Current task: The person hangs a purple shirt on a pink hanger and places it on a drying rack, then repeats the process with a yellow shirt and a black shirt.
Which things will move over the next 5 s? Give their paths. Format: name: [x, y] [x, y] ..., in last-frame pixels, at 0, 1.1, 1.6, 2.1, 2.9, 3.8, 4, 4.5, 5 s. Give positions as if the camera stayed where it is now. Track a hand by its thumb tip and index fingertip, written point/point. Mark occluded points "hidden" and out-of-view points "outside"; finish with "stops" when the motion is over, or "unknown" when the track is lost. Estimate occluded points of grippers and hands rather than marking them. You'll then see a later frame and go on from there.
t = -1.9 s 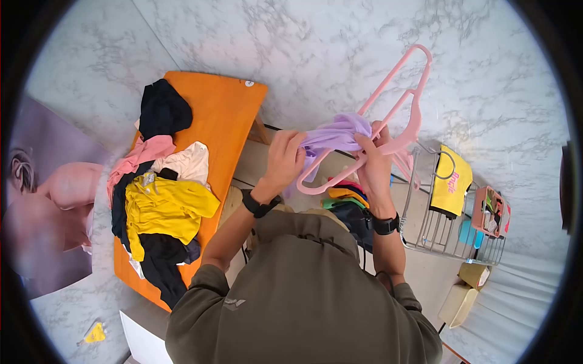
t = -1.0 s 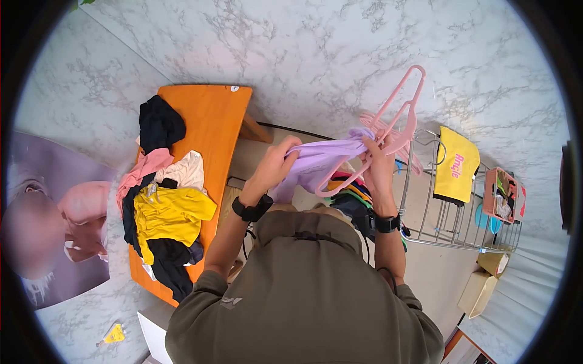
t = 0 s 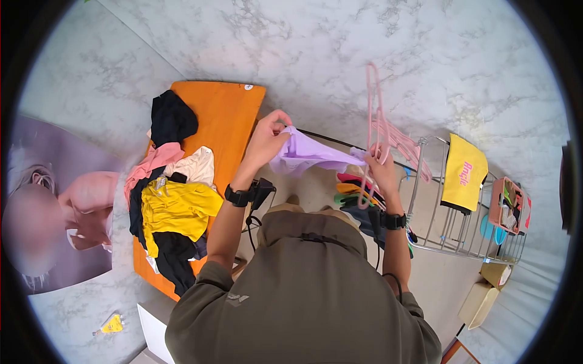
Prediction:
purple shirt: [308, 155] [297, 152] [312, 168] [296, 164] [302, 164] [320, 151] [321, 154] [311, 161] [310, 163]
pink hanger: [376, 136] [334, 170] [337, 165] [337, 137] [352, 126] [320, 137] [323, 138] [320, 140] [311, 142]
left hand: [287, 132]/[288, 125] [288, 144]/[291, 140] [308, 156]/[309, 150] [289, 142]/[291, 136] [284, 142]/[283, 134] [271, 148]/[273, 141] [284, 149]/[285, 143] [283, 148]/[285, 143] [276, 148]/[274, 141]
right hand: [367, 155]/[372, 152] [343, 180]/[345, 180] [344, 173]/[346, 174] [351, 169]/[355, 160] [318, 147]/[316, 143] [374, 137]/[371, 133] [364, 139]/[360, 136] [350, 146]/[347, 139] [353, 150]/[357, 145]

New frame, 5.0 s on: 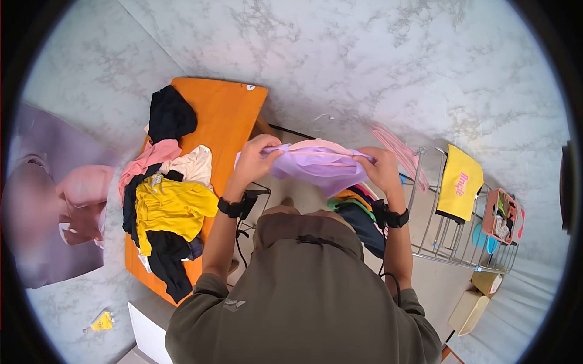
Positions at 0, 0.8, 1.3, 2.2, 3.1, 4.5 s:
purple shirt: [314, 169] [308, 158] [311, 163] [313, 157] [386, 205] [374, 195]
pink hanger: [316, 147] [332, 138] [311, 137] [331, 141] [396, 209] hidden
left hand: [280, 152]/[279, 145] [228, 140]/[226, 133] [258, 139]/[258, 135] [288, 138]/[288, 135] [374, 189]/[378, 189] [280, 185]/[278, 185]
right hand: [357, 158]/[361, 153] [374, 155]/[374, 151] [378, 161]/[375, 153] [362, 205]/[364, 196] [374, 239]/[378, 232] [401, 156]/[400, 156]

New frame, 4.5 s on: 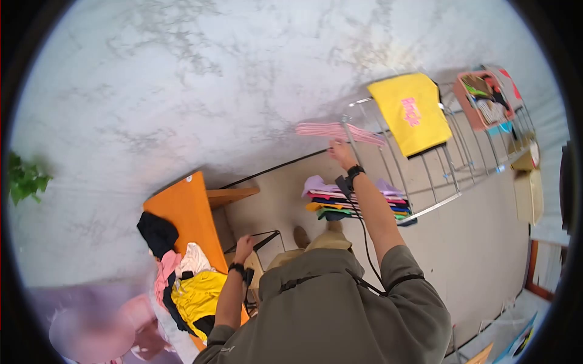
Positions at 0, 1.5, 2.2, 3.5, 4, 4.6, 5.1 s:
pink hanger: [339, 136] [284, 212] [230, 273] [230, 247] stops
yellow shirt: [198, 297] [198, 297] [198, 297] [187, 306] [191, 305] [187, 306] [195, 300]
left hand: [251, 239]/[251, 239] [264, 249]/[261, 242] [209, 294]/[209, 292] [191, 294]/[190, 293] [176, 308]/[173, 310] [191, 292]/[191, 293] [222, 304]/[220, 303]
right hand: [329, 140]/[332, 139] [275, 222]/[273, 222] [218, 274]/[213, 267] [228, 270]/[230, 270] [226, 269]/[228, 270] stops

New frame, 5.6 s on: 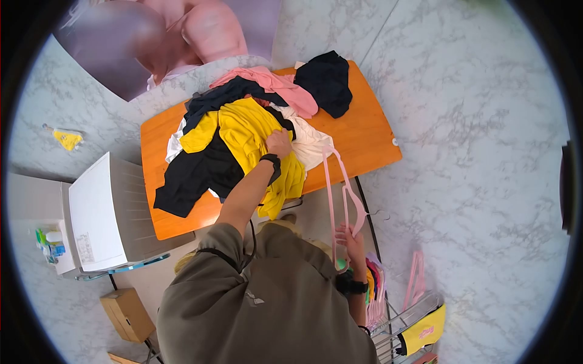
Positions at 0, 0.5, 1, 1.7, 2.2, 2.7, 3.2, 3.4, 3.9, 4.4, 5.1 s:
pink hanger: [349, 202] [348, 203] [390, 200] [443, 222] [461, 231] [480, 242] [470, 241] [469, 238] [445, 233] [412, 237] [387, 250]
yellow shirt: [258, 146] [259, 151] [264, 159] [443, 262] [445, 253] [432, 255] [422, 261] [419, 259] [405, 255] [394, 244] [372, 224]
left hand: [289, 141]/[282, 132] [238, 105]/[237, 104] [245, 48]/[240, 51] [454, 239]/[446, 230] [439, 227]/[425, 220] [379, 211]/[373, 206] [379, 211]/[374, 209] [371, 208]/[374, 203] [364, 203]/[369, 200] [374, 199]/[374, 200] [367, 199]/[366, 199]
right hand: [347, 228]/[341, 225] [349, 229]/[343, 226] [385, 229]/[379, 224] [407, 249]/[418, 238] [430, 246]/[434, 245] [442, 262]/[446, 262] [434, 268]/[437, 268] [431, 268]/[435, 267] [419, 269]/[422, 267] [405, 271]/[404, 269] [395, 282]/[394, 276]

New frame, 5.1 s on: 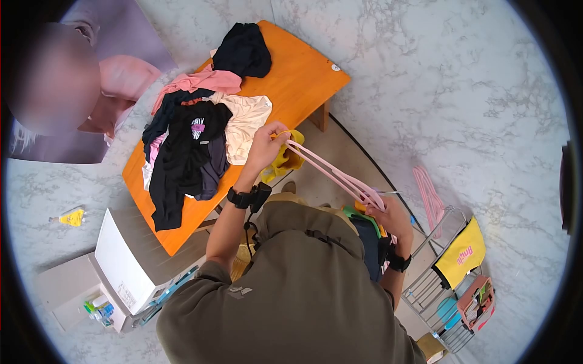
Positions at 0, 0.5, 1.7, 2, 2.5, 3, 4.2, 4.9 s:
pink hanger: [342, 177] [343, 185] [350, 179] [350, 181] [348, 174] [335, 155] [308, 149] [320, 147]
yellow shirt: [286, 157] [302, 169] [312, 163] [311, 171] [314, 182] [296, 170] [300, 174] [315, 161]
left hand: [287, 135]/[286, 135] [303, 145]/[301, 144] [330, 170]/[334, 164] [330, 176]/[336, 168] [321, 173]/[324, 165] [301, 159]/[301, 150] [267, 159]/[265, 151] [294, 154]/[295, 145]
right hand: [369, 212]/[366, 204] [369, 211]/[368, 206] [363, 198]/[360, 191] [362, 199]/[359, 193] [374, 183]/[377, 172] [386, 162]/[393, 160] [363, 161]/[360, 154] [359, 161]/[352, 145]

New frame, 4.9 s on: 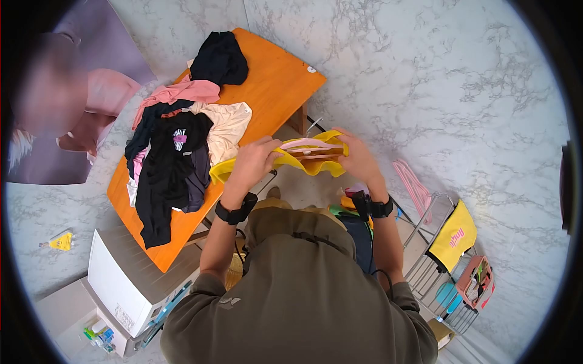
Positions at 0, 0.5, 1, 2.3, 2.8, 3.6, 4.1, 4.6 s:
pink hanger: [305, 146] [304, 148] [300, 155] [320, 149] [305, 138] [299, 129] [317, 132] [318, 138]
yellow shirt: [301, 159] [296, 169] [300, 175] [310, 171] [306, 165] [307, 155] stops
left hand: [280, 154]/[280, 146] [279, 156]/[279, 148] [274, 159]/[274, 149] [260, 152]/[259, 141] [236, 143]/[236, 136] [231, 138]/[230, 134] [249, 137]/[249, 131] [252, 140]/[251, 134]
right hand: [343, 155]/[335, 141] [337, 170]/[328, 152] [334, 167]/[337, 160] [360, 164]/[362, 158] [384, 169]/[384, 161] [402, 162]/[404, 160] [386, 150]/[387, 145] [363, 150]/[359, 145]

